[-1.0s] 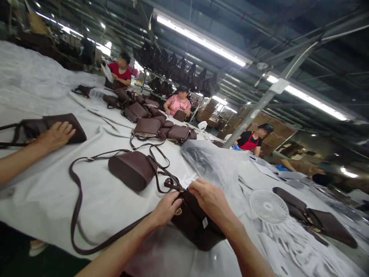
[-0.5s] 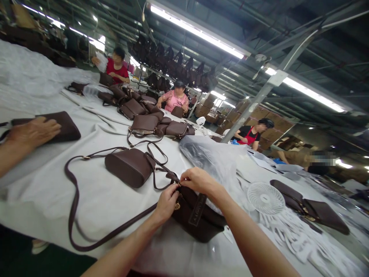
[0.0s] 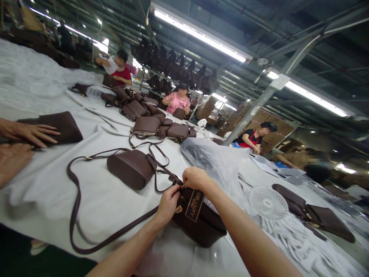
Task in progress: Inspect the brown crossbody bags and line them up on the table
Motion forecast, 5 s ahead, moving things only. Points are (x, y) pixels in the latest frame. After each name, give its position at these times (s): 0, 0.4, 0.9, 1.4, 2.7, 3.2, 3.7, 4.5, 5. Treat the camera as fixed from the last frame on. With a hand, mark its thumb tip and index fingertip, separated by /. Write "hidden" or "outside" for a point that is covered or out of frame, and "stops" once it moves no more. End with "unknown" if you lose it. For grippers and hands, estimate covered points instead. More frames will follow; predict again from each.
brown crossbody bag: (201, 219) (197, 218) (202, 210) (203, 213) (205, 198) (209, 199) (208, 201) (210, 211) (200, 213)
black hang tag: (194, 205) (190, 203) hidden hidden hidden hidden hidden hidden (172, 182)
left hand: (180, 193)/(186, 188) (184, 187)/(184, 185) (182, 190)/(179, 184) unknown
right hand: (187, 184)/(184, 184) (185, 180)/(183, 178) (178, 181)/(178, 179) (183, 184)/(182, 180) (177, 185)/(175, 189) (180, 185)/(176, 188) (182, 181)/(178, 183) (175, 205)/(174, 207) (180, 182)/(177, 184)

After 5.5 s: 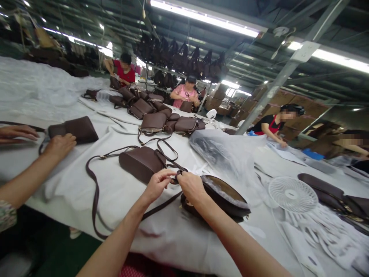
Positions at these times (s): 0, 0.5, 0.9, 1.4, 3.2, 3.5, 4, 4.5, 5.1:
brown crossbody bag: (218, 202) (211, 208) (211, 201) (211, 201) (211, 201) (210, 206) (205, 203) (195, 188) (185, 190)
black hang tag: (175, 178) (170, 183) (175, 213) (175, 213) (185, 204) (184, 214) (175, 212) (173, 199) (153, 210)
left hand: (172, 181)/(177, 175) (162, 184)/(162, 183) (155, 198)/(158, 194) (192, 154)/(196, 158) (207, 138)/(209, 133) (209, 136)/(211, 129) (211, 133)/(206, 131) (227, 153)/(222, 148) (187, 106)/(181, 115)
right hand: (183, 179)/(180, 181) (197, 187)/(195, 175) (209, 194)/(205, 172) (214, 197)/(206, 179) unknown

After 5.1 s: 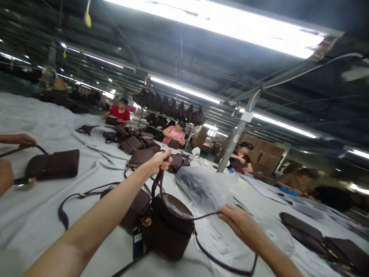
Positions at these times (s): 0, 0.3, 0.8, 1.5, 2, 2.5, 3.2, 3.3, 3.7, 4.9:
brown crossbody bag: (168, 229) (169, 227) (167, 225) (171, 228) (171, 230) (172, 230) (173, 228) (174, 229) (178, 227) (178, 229)
left hand: (173, 149)/(168, 156) (200, 178)/(195, 164) (181, 180)/(175, 182) (179, 172)/(178, 181) (172, 171)/(172, 178) (191, 204)/(191, 196) (190, 199)/(181, 198) (189, 204)/(183, 200) (186, 200)/(180, 199) (183, 193)/(178, 194)
right hand: (218, 214)/(215, 219) (194, 178)/(189, 165) (190, 172)/(189, 168) (179, 195)/(178, 197) (178, 210)/(180, 214) (188, 196)/(187, 201) (193, 192)/(191, 181) (193, 193)/(188, 181) (198, 202)/(196, 194) outside

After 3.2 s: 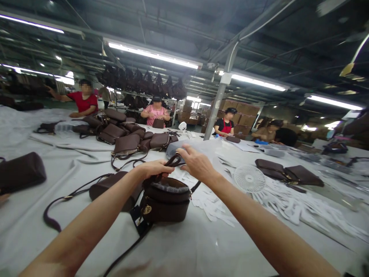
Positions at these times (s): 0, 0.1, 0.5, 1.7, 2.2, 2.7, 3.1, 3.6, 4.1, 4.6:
brown crossbody bag: (166, 201) (167, 201) (171, 198) (171, 200) (166, 202) (163, 210) (163, 208) (165, 207) stops
white paper strip: hidden hidden hidden (210, 219) (199, 205) (177, 185) (178, 185) (168, 169) (172, 172) (177, 175)
left hand: (177, 172)/(169, 173) (177, 176)/(171, 174) (174, 174)/(168, 174) (170, 168)/(166, 170) (170, 169)/(166, 171) (171, 177)/(177, 169) (174, 175)/(173, 156) (168, 164)/(170, 171) (171, 168)/(175, 171) (172, 173)/(178, 170)
right hand: (180, 165)/(176, 155) (180, 165)/(173, 156) (187, 172)/(184, 165) (205, 227)/(207, 225) (199, 208)/(201, 221) (170, 175)/(172, 178) (173, 166)/(173, 173) (168, 175)/(170, 176) (172, 180)/(171, 177) (173, 173)/(175, 180)

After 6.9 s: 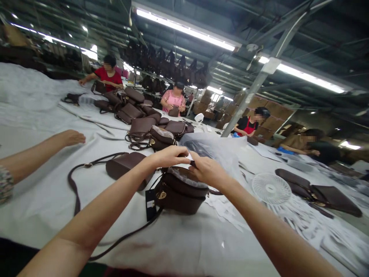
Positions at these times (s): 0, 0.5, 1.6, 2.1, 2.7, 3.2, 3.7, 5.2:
brown crossbody bag: (181, 193) (191, 190) (182, 190) (188, 194) (192, 199) (195, 202) (192, 197) (191, 217)
black hang tag: (150, 205) (150, 205) (150, 205) (150, 205) (150, 205) (150, 205) (150, 205) (157, 194)
white paper strip: (190, 158) (193, 171) hidden hidden hidden hidden hidden hidden
left hand: (189, 160)/(186, 160) (187, 194)/(188, 187) (192, 202)/(187, 208) (182, 192)/(182, 196) (182, 204)/(180, 199) (202, 184)/(199, 186) (187, 168)/(187, 169) (212, 229)/(209, 227)
right hand: (191, 170)/(189, 159) (193, 169)/(200, 178) unknown

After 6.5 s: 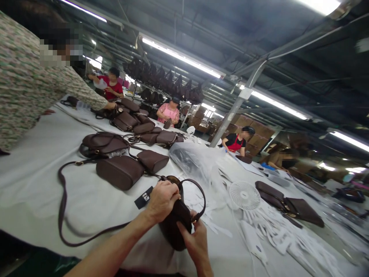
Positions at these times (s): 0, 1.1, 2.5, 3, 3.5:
brown crossbody bag: (175, 219) (201, 236) (196, 226) (201, 227) (201, 228)
black hang tag: (144, 198) (153, 211) hidden (164, 219) (164, 219)
left hand: (178, 195)/(177, 198) (204, 217)/(200, 223) (189, 223)/(200, 226) (194, 240)/(205, 221) (195, 228)/(202, 227)
right hand: (180, 222)/(184, 220) (217, 238)/(218, 238) (213, 237)/(209, 221) (201, 234)/(196, 228) (211, 207)/(210, 211)

